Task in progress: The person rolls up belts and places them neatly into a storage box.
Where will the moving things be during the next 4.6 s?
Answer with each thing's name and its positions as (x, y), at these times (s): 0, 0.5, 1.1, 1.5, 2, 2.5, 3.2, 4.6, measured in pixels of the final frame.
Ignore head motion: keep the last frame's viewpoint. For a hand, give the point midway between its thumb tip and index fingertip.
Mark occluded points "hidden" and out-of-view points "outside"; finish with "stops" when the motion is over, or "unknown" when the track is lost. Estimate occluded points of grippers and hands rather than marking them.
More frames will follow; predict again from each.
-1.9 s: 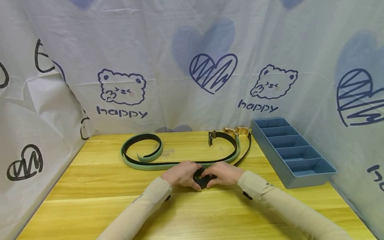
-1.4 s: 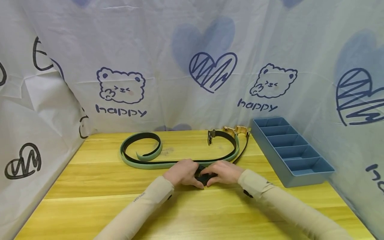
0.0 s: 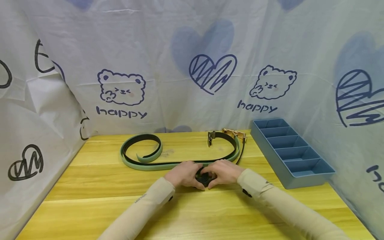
right hand: (201, 178) (201, 178) (213, 152) (234, 136) (238, 138) (243, 143) (209, 159) (200, 179)

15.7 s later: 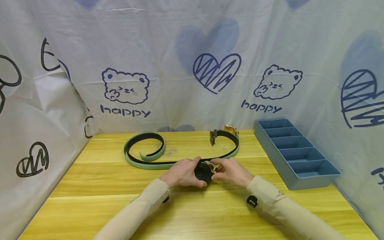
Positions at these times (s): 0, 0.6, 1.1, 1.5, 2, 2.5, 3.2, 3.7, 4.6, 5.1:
black belt with gold buckle: (204, 171) (205, 160) (209, 153) (211, 151) (211, 148) (214, 141) (219, 138) (236, 141) (281, 139) (294, 135)
left hand: (202, 170) (204, 155) (206, 153) (206, 153) (207, 154) (210, 147) (219, 145) (231, 146) (257, 157) (280, 171)
right hand: (208, 167) (205, 162) (209, 152) (211, 149) (211, 144) (214, 139) (212, 144) (228, 144) (271, 138) (284, 134)

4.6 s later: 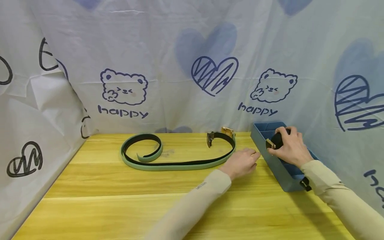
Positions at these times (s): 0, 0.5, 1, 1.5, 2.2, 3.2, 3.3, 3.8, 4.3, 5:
black belt with gold buckle: (277, 140) (289, 137) (281, 138) (279, 142) (280, 145) (287, 143) stops
left hand: (254, 158) (276, 172) (282, 182) (282, 181) (280, 182) (226, 163) (217, 162) (175, 153) (163, 151) (162, 152)
right hand: (267, 140) (279, 136) (273, 136) (270, 143) (270, 139) (251, 144) (248, 145) (217, 156) (208, 160) (204, 165)

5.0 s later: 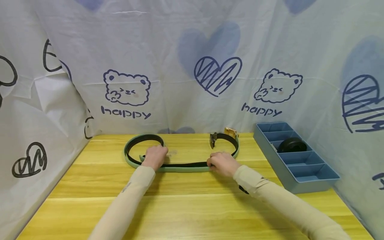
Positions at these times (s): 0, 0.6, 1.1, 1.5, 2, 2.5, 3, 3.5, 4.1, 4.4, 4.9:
green belt with gold buckle: (183, 169) (183, 169) (182, 171) (181, 177) (185, 181) (189, 178) (199, 174) (205, 172) (209, 161) (208, 160) (215, 144)
left hand: (164, 153) (157, 142) (138, 144) (136, 148) (141, 160) (150, 165) (167, 174) (176, 183) (187, 187) (192, 185) (196, 186)
right hand: (207, 166) (218, 164) (226, 167) (216, 167) (222, 166) (204, 168) (221, 158) (228, 152) (227, 144) (208, 156) (203, 180)

